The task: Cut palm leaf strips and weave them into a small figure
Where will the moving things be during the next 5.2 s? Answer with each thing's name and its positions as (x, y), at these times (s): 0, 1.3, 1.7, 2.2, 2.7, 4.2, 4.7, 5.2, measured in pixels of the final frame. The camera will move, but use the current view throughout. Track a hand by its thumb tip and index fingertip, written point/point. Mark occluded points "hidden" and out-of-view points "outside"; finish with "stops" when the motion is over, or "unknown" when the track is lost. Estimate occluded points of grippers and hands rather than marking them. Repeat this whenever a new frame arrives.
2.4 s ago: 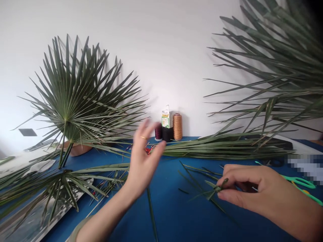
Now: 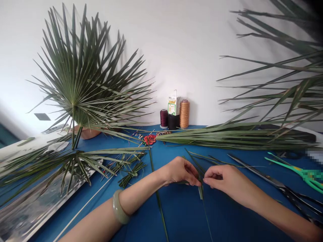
wide green palm leaf strip: (194, 161) (194, 161) (194, 161) (221, 154) (223, 129) (204, 154) (201, 156) (190, 142)
narrow green palm leaf strip: (204, 159) (204, 159) (204, 159) (204, 159) (221, 128) (212, 170) (214, 157) (206, 155)
left hand: (207, 189)/(199, 180) (184, 157)/(183, 153) (199, 168)/(198, 161) (205, 151)/(203, 151) (208, 146)/(207, 149) (205, 142)/(198, 144) (194, 135)/(187, 141) (199, 139)/(191, 143)
right hand: (204, 178)/(206, 186) (206, 172)/(207, 173) (210, 176)/(213, 176) (220, 145)/(217, 148) (207, 139)/(207, 146) (201, 153)/(200, 164) (205, 148)/(205, 156) (204, 153)/(198, 154)

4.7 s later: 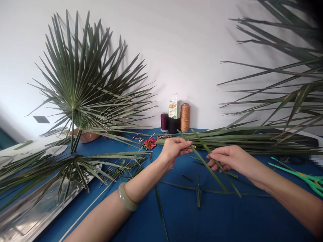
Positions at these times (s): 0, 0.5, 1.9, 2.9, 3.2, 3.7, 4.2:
wide green palm leaf strip: (207, 167) (199, 153) (201, 145) (202, 145) (203, 144) (206, 139) (210, 159)
narrow green palm leaf strip: (217, 163) (210, 163) stops
left hand: (196, 141)/(189, 147) (201, 144)/(193, 149) (198, 141)/(200, 147) (196, 133)/(197, 140) (196, 133)/(197, 136) (190, 132)/(194, 130) (209, 161)/(209, 162)
right hand: (207, 154)/(208, 161) (207, 159)/(201, 160) (208, 149)/(208, 154) (207, 150)/(205, 149) (210, 148)/(208, 151) (226, 144)/(223, 148) (237, 162)/(221, 158)

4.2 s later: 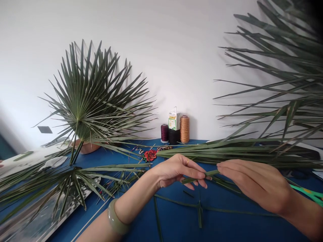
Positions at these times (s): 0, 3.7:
left hand: (206, 176)/(207, 177) (210, 177)/(218, 181)
right hand: (234, 177)/(218, 173) (287, 207)/(269, 200)

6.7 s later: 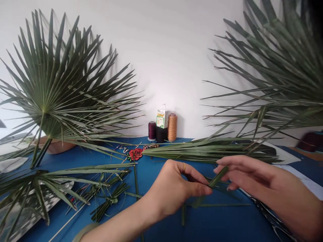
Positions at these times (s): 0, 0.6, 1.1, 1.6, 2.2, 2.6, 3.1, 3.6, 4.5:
wide green palm leaf strip: (216, 179) (213, 180) (199, 175) (194, 174) (194, 175) (195, 174) (197, 171) (198, 173) (199, 177)
left hand: (221, 194)/(211, 188) (222, 193)/(212, 184) (201, 166)/(200, 166) (194, 162)/(194, 165) (195, 165)/(193, 171) (193, 162)/(190, 170) (202, 165)/(200, 168) (201, 165)/(198, 168) (203, 168)/(198, 170)
right hand: (226, 175)/(219, 166) (207, 166)/(204, 166) unknown

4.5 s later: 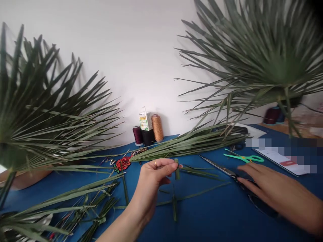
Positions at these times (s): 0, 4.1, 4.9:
wide green palm leaf strip: (178, 172) (175, 181) (178, 174)

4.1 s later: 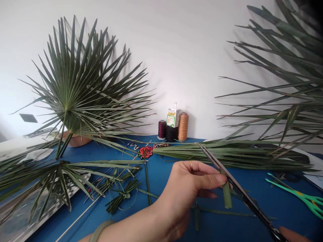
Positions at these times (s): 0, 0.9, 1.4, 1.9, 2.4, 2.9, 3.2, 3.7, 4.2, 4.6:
wide green palm leaf strip: (227, 193) (233, 187) (260, 204) (249, 195) (261, 193) (248, 202) (248, 200) (230, 195) (182, 188) (181, 191)
narrow green palm leaf strip: hidden (251, 198) (251, 198) (251, 198) (251, 198) (251, 198) (251, 198) (251, 198) (251, 198) (242, 180)
left hand: (231, 176)/(223, 178) (239, 177)/(228, 176) (265, 203)/(255, 199) (273, 210)/(254, 197) (258, 193)/(244, 194) (263, 207)/(237, 187) (254, 195)/(237, 188) (238, 189)/(229, 185) (190, 185)/(188, 183) (190, 190)/(187, 189)

